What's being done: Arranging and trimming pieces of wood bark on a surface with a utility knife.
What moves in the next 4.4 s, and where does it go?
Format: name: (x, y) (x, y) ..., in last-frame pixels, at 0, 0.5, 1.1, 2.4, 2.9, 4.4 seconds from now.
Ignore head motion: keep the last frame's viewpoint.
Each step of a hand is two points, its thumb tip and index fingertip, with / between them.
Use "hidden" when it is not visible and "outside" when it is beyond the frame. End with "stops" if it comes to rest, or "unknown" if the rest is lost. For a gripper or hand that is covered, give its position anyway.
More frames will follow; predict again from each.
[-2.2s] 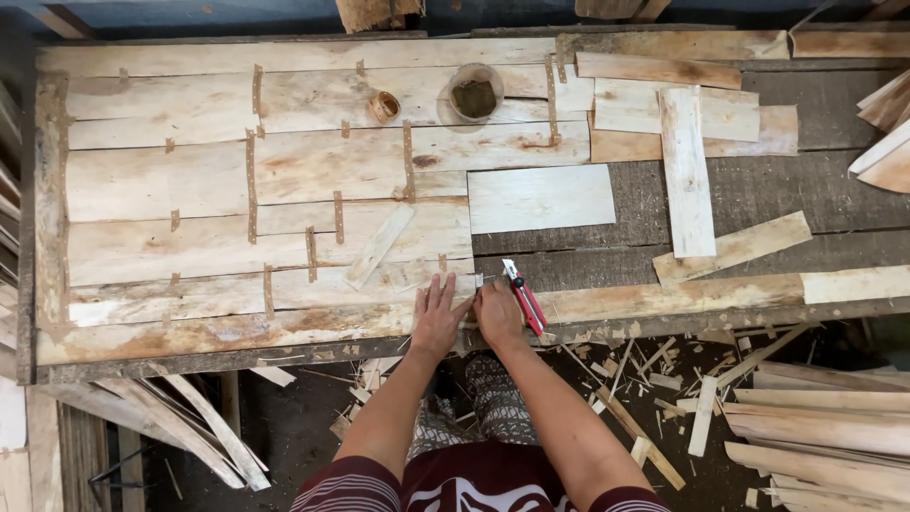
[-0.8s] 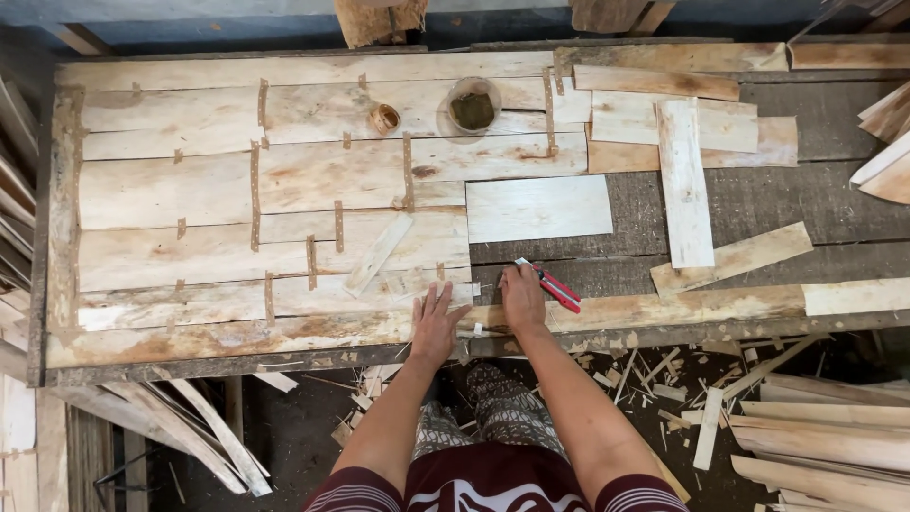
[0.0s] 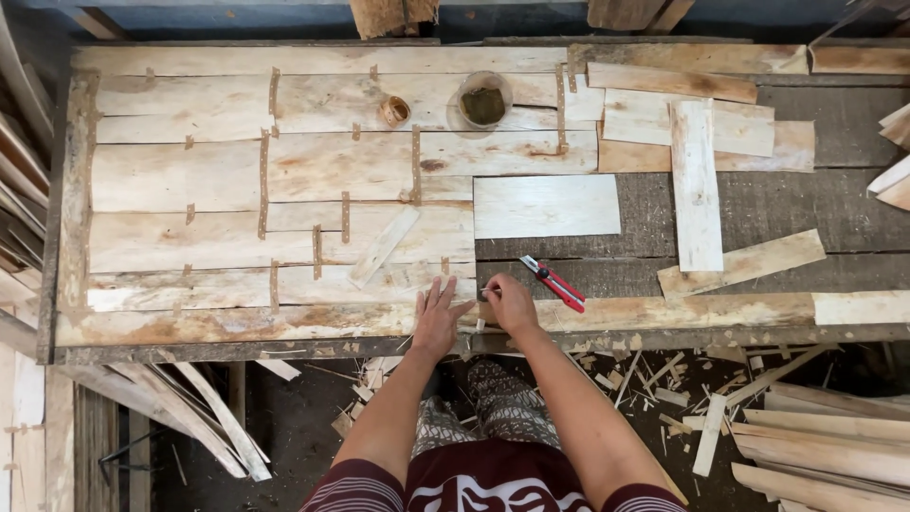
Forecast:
red utility knife: (555, 283) (555, 283) (555, 283) (545, 283) (547, 279) (694, 185)
left hand: (448, 319)/(472, 303) (449, 319)/(474, 302) (447, 316)/(464, 310) (470, 298)/(461, 277) (454, 277)/(454, 266) (608, 171)/(593, 164)
right hand: (484, 292)/(489, 287) (477, 333)/(476, 324) (481, 340)/(487, 335) (554, 299)/(559, 281) (552, 297)/(560, 283) (678, 199)/(704, 194)

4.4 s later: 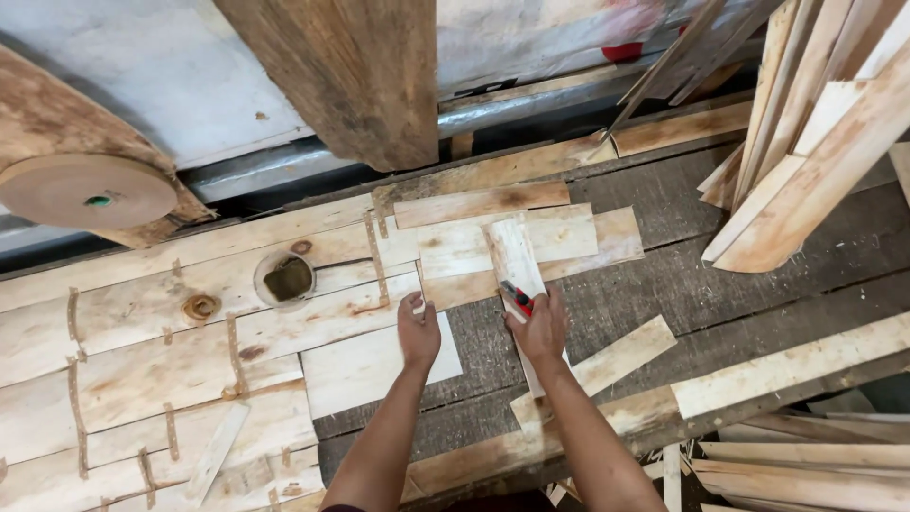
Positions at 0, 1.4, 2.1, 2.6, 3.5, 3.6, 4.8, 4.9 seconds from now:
red utility knife: (519, 299) (578, 315) (525, 366) (510, 401) (506, 399) (507, 399) (508, 390) (507, 391)
wide pale veneer sheet: (506, 242) (468, 308) (418, 384) (410, 414) (411, 406) stops
long whitish veneer strip: (529, 302) (636, 287) stops
left hand: (431, 302)/(419, 294) (382, 337)/(385, 333) (320, 429)/(318, 415) (310, 459)/(311, 444) (314, 472)/(315, 451) (314, 471)/(317, 450) stops
right hand: (507, 315)/(533, 303) (567, 304)/(588, 306) (512, 365)/(514, 361) (502, 393)/(505, 397) (496, 397)/(506, 390) stops

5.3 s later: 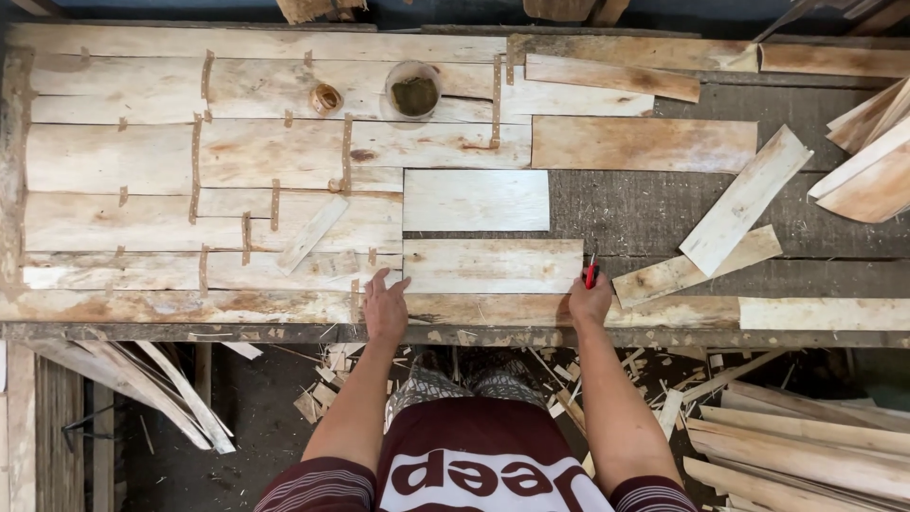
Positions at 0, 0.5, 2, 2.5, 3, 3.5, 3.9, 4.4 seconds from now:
red utility knife: (590, 274) (588, 273) (568, 286) (564, 309) (620, 280) (670, 226) (661, 158) (651, 101)
left hand: (399, 292)/(407, 282) (400, 294)/(407, 282) (442, 290)/(436, 284) (459, 303)/(425, 318) (510, 278)/(500, 281) (569, 249)/(559, 251) (581, 201)/(574, 208) (582, 168)/(576, 178)
right hand: (577, 278)/(584, 273) (576, 276)/(584, 276) (561, 283)/(569, 283) (556, 307)/(566, 306) (612, 275)/(615, 281) (664, 218)/(664, 221) (655, 161)/(664, 154) (649, 117)/(658, 82)

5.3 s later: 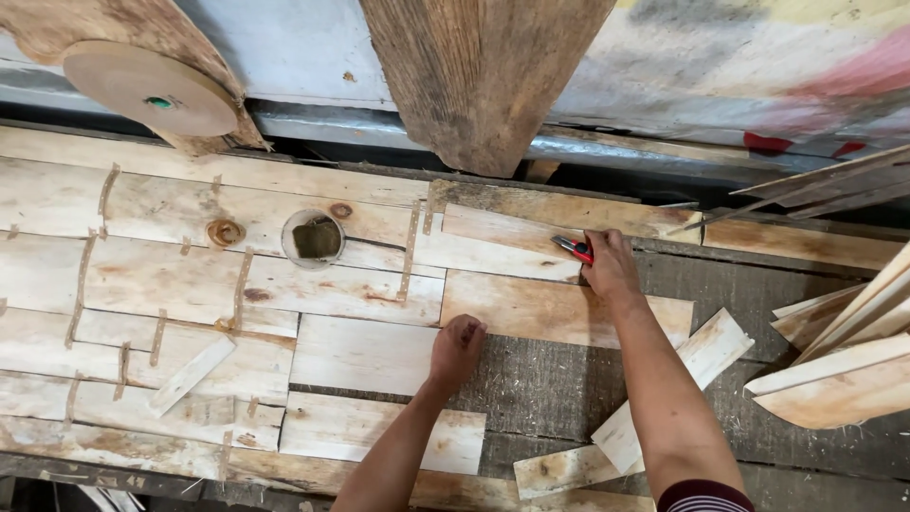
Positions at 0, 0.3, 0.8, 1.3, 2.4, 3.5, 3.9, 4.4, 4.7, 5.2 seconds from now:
red utility knife: (577, 250) (586, 245) (491, 309) (402, 327) (381, 340) (482, 295) (483, 310) stops
narrow brown veneer strip: (523, 235) (525, 237) (455, 268) (375, 259) (233, 282) (243, 276) stops
left hand: (484, 325)/(478, 331) (483, 325)/(478, 332) (468, 339)/(470, 330) (373, 356)/(374, 331) (275, 348)/(259, 328) (389, 314)/(394, 294) (390, 308)/(392, 301) (391, 306)/(390, 298) (401, 306)/(397, 300) (394, 307)/(388, 284)
right hand: (585, 268)/(588, 231) (590, 276)/(596, 237) (467, 330)/(489, 309) (379, 333)/(407, 321) (384, 343)/(397, 326) (481, 297)/(491, 281) (402, 262)/(411, 260) (403, 259)/(417, 262) (402, 269)/(418, 263) (403, 279)/(413, 263)

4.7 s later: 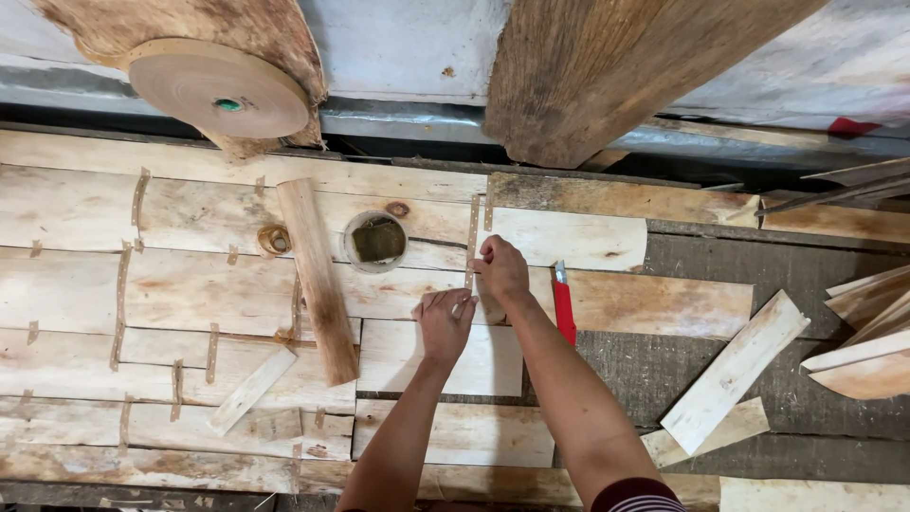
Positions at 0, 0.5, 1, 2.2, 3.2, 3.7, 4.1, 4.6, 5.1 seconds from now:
short piece of brown paper tape: (469, 282) (469, 282) (469, 282) (473, 291) (476, 297) (489, 325) (448, 330) (411, 326) (408, 333)
left hand: (475, 301)/(469, 296) (470, 303)/(459, 280) (474, 303)/(458, 278) (480, 306)/(482, 314) (489, 307)/(484, 310) (493, 333)/(486, 335) (448, 330)/(445, 333) (407, 328)/(402, 326) (407, 333)/(403, 332)
right hand: (469, 263)/(485, 257) (473, 273)/(482, 257) (480, 269)/(485, 262) (465, 279)/(482, 275) (467, 279)/(483, 274) (463, 280)/(482, 278) (464, 295)/(481, 282) (474, 335)/(475, 323) (479, 346)/(481, 338)

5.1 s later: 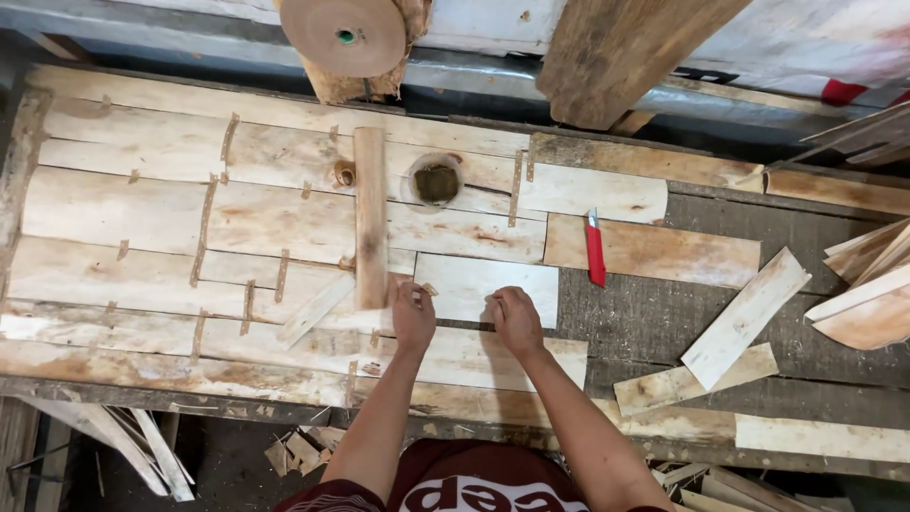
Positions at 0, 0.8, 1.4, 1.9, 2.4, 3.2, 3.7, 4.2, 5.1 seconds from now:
short piece of brown paper tape: (428, 290) (489, 336) (492, 342) (458, 316) (451, 271) (455, 192) stops
left hand: (427, 290)/(423, 289) (487, 339)/(484, 336) (490, 349)/(489, 347) (456, 323)/(459, 325) (444, 278)/(448, 282) (445, 196)/(441, 205) (447, 199)/(443, 200) (439, 194)/(443, 195) (448, 210)/(443, 213)
right hand: (495, 302)/(496, 296) (488, 342)/(488, 332) (495, 347)/(490, 343) (466, 311)/(464, 308) (462, 265)/(461, 266) (464, 186)/(469, 182) (457, 190)/(477, 170) (456, 192)/(474, 182) (457, 186)/(475, 190)

